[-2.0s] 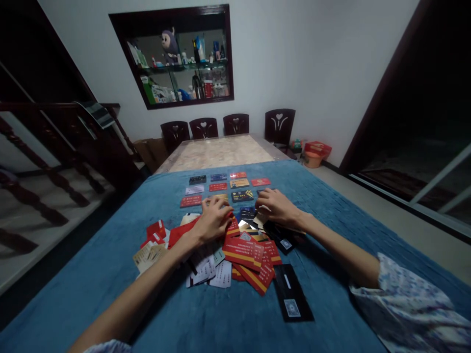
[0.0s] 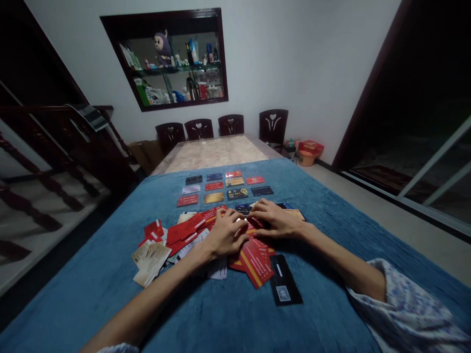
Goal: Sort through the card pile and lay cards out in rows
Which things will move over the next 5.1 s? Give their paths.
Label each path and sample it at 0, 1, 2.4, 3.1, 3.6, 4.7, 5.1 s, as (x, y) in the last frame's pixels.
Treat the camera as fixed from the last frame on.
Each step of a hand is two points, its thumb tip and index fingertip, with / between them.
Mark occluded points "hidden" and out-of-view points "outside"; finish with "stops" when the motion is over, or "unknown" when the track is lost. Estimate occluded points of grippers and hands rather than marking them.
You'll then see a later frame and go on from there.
red card with yellow stripe: (251, 227) (251, 224) (247, 214) (248, 211) (246, 209) (233, 205) (223, 199)
left hand: (248, 236)/(248, 231) (247, 234)/(249, 230) (231, 217)/(241, 207) (233, 217)/(244, 207) (228, 216)/(241, 205) (222, 215)/(229, 199) (212, 209)/(216, 199)
right hand: (252, 235)/(247, 223) (259, 231)/(253, 222) (261, 213)/(255, 212) (260, 210)/(249, 206) (258, 209)/(247, 200) (243, 212)/(237, 197) (232, 207)/(228, 196)

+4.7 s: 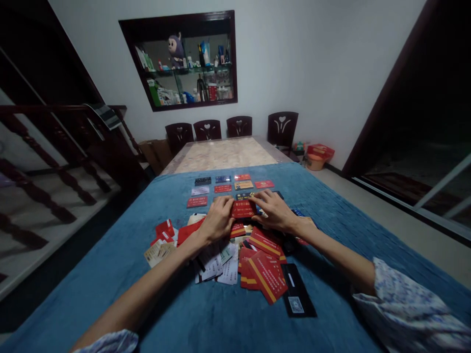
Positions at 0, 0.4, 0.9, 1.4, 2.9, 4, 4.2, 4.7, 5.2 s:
red card with yellow stripe: (244, 209) (232, 202) (223, 194) (219, 188) (221, 189) (225, 188) stops
left hand: (232, 217)/(239, 202) (222, 211)/(226, 201) (216, 202)/(219, 194) (213, 195)/(215, 190) (215, 194)/(217, 190) (223, 198)/(228, 194) (229, 200)/(235, 199) (246, 221)/(249, 222) (253, 245)/(262, 240)
right hand: (253, 216)/(247, 201) (242, 210)/(238, 199) (232, 200)/(232, 193) (229, 193)/(229, 189) (230, 190)/(229, 188) (261, 199)/(261, 201) (272, 206)/(270, 210) (273, 228)/(271, 228) (272, 241)/(269, 237)

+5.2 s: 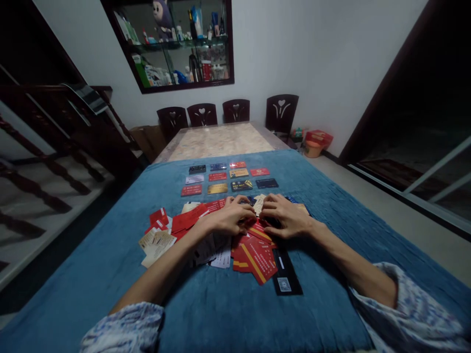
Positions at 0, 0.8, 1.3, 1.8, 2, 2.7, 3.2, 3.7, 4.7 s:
red card with yellow stripe: (258, 229) (259, 221) (256, 215) (255, 210) (255, 208) (254, 203) (256, 202) (256, 202) (238, 194)
left hand: (246, 232)/(255, 228) (247, 224)/(251, 222) (251, 219)/(255, 219) (246, 209)/(251, 212) (246, 208)/(252, 208) (242, 210)/(254, 195) (243, 207)/(252, 194) (244, 210)/(248, 194) (228, 203)/(232, 196)
right hand: (264, 228)/(261, 224) (263, 229)/(257, 216) (267, 220)/(261, 218) (265, 209)/(259, 209) (266, 207)/(257, 204) (265, 206)/(255, 195) (264, 210)/(258, 192) (263, 210)/(260, 193) (246, 201)/(244, 189)

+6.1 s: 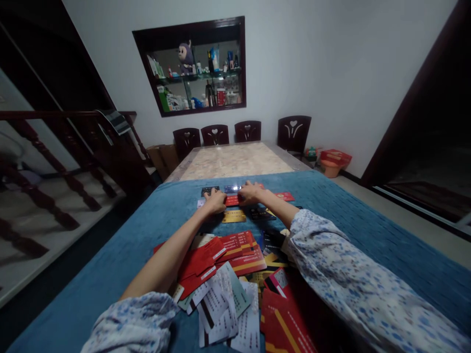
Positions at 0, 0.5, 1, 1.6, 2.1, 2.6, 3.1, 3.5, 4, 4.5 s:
left hand: (223, 207)/(226, 204) (222, 209)/(227, 205) (226, 209)/(227, 199) (224, 208)/(225, 202) (224, 204)/(228, 199) (241, 213)/(245, 207) (273, 234)/(280, 231) (306, 253)/(312, 250) (313, 257)/(313, 254) (314, 260)/(312, 257)
right hand: (241, 205)/(241, 201) (243, 203)/(241, 201) (243, 202)/(239, 200) (243, 201)/(243, 197) (261, 205)/(256, 201) (281, 218)/(274, 215) (312, 234)/(306, 232) (328, 249)/(324, 244) (325, 258)/(317, 247) (323, 256)/(312, 245)

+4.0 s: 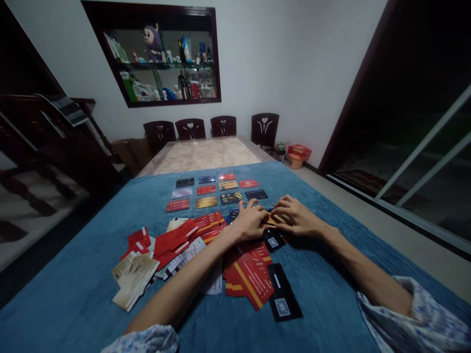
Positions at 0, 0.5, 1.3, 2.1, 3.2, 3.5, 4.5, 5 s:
gold card: (272, 221) (273, 218) (271, 217) (265, 209) (267, 207) (268, 207) (264, 207) (260, 207)
left hand: (266, 227)/(267, 225) (267, 228)/(266, 226) (258, 229)/(258, 226) (253, 209)/(258, 211) (250, 210)/(258, 203) (249, 208)/(257, 202) (254, 214)/(256, 202) (249, 215)/(253, 206)
right hand: (275, 226)/(271, 219) (273, 224)/(267, 218) (273, 225)/(268, 220) (277, 209)/(270, 208) (276, 212)/(267, 201) (275, 214)/(268, 200) (272, 215)/(267, 200) (269, 215)/(263, 202)

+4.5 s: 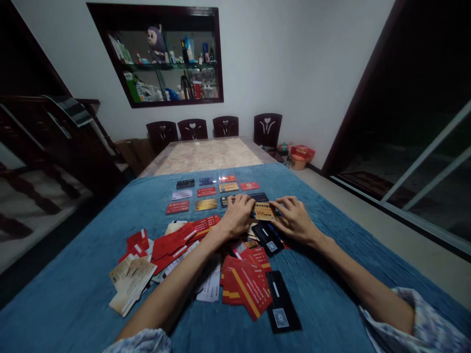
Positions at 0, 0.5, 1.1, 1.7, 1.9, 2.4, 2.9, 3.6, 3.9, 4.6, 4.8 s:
gold card: (263, 212) (259, 212) (248, 204) (235, 192) (232, 189) stops
left hand: (253, 218)/(256, 205) (248, 219)/(253, 210) (238, 213)/(239, 207) (227, 202)/(227, 196) (224, 198)/(224, 193) (222, 193)/(222, 189) (221, 194)/(221, 192) (220, 195)/(220, 193) (219, 194)/(221, 192) (221, 193)/(223, 186) (221, 194)/(224, 185)
right hand: (272, 219)/(268, 204) (269, 219)/(263, 205) (257, 211)/(253, 200) (245, 199)/(243, 193) (241, 195)/(241, 190) (236, 188)/(235, 185) (237, 191)/(235, 187) (237, 190)/(234, 189) (237, 190)/(235, 190) (242, 186)/(239, 181) (246, 183)/(243, 183)

